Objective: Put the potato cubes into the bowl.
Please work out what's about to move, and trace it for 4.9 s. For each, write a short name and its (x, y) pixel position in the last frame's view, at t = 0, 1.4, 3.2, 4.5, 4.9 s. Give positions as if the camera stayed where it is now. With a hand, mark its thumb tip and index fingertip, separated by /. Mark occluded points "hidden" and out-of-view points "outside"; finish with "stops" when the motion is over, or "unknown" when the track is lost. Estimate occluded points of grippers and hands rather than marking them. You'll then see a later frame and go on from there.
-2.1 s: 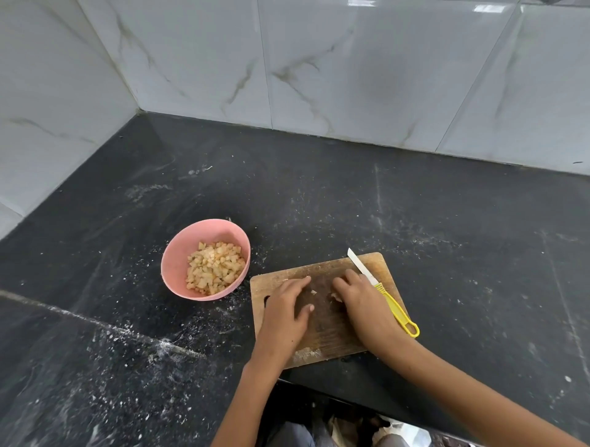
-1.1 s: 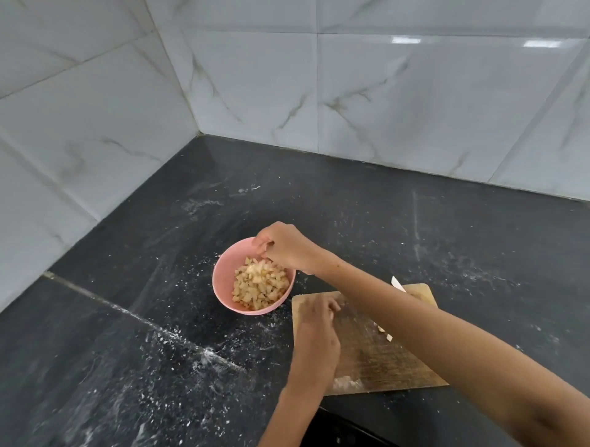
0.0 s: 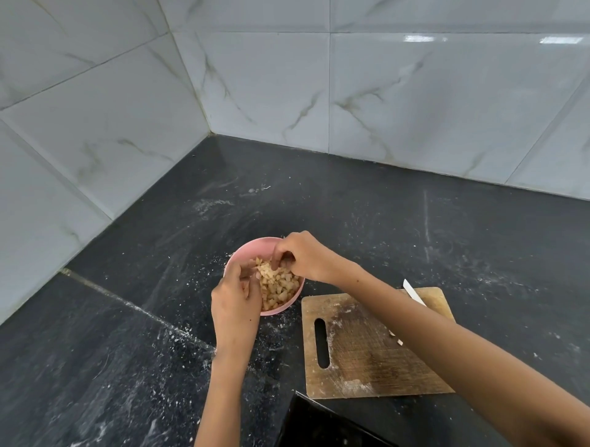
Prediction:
handful of potato cubes: (265, 270) hidden (408, 338) (410, 333) (410, 330)
left hand: (252, 275)/(252, 262) (356, 316)/(363, 306) (413, 350)/(407, 335) (378, 306)/(386, 302) (393, 310)/(392, 315)
right hand: (285, 264)/(276, 266) (385, 347)/(375, 323) (399, 256)/(389, 247) (414, 334)/(406, 330) (409, 337)/(402, 332)

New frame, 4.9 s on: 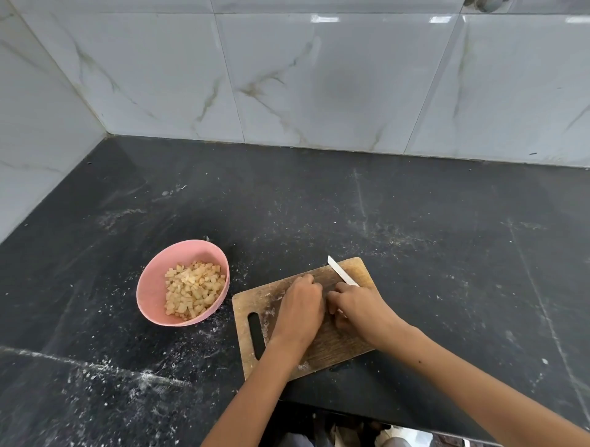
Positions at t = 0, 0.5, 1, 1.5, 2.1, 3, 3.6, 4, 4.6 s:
handful of potato cubes: (335, 302) (331, 298) (199, 274) hidden hidden (181, 276) (174, 273) (182, 279) (182, 279)
left hand: (319, 287)/(320, 291) (242, 282)/(246, 284) (184, 286)/(187, 278) (240, 288)/(239, 280) (316, 297)/(316, 293) (165, 285)/(169, 272) (172, 282)/(163, 270) (156, 276)/(153, 270) (199, 276)/(192, 255)
right hand: (336, 308)/(330, 305) (332, 295)/(330, 286) (216, 272)/(201, 267) (327, 298)/(320, 299) (343, 313)/(341, 312) (186, 281)/(179, 268) (174, 277)/(163, 268) (186, 258)/(178, 264) (195, 245)/(178, 238)

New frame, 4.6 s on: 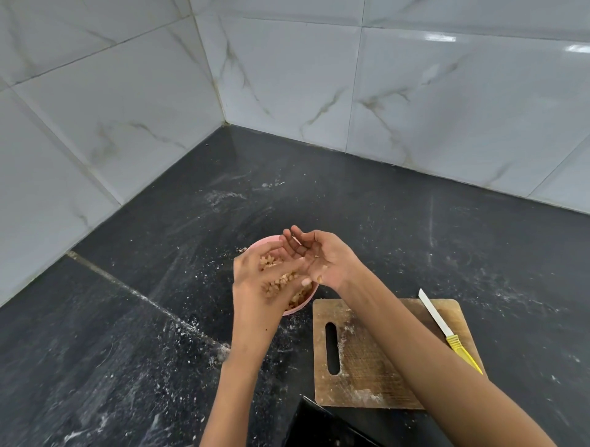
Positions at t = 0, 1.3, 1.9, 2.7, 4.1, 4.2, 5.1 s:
left hand: (307, 276)/(305, 255) (268, 267)/(268, 258) (265, 268)/(275, 248) (262, 270)/(262, 262) (284, 295)/(276, 273) (290, 300)/(281, 278) (383, 374)/(373, 337)
right hand: (298, 243)/(287, 233) (303, 213)/(288, 245) (323, 212)/(278, 238) (291, 246)/(292, 248) (348, 312)/(348, 313) (357, 315)/(355, 314) (410, 343)/(436, 325)

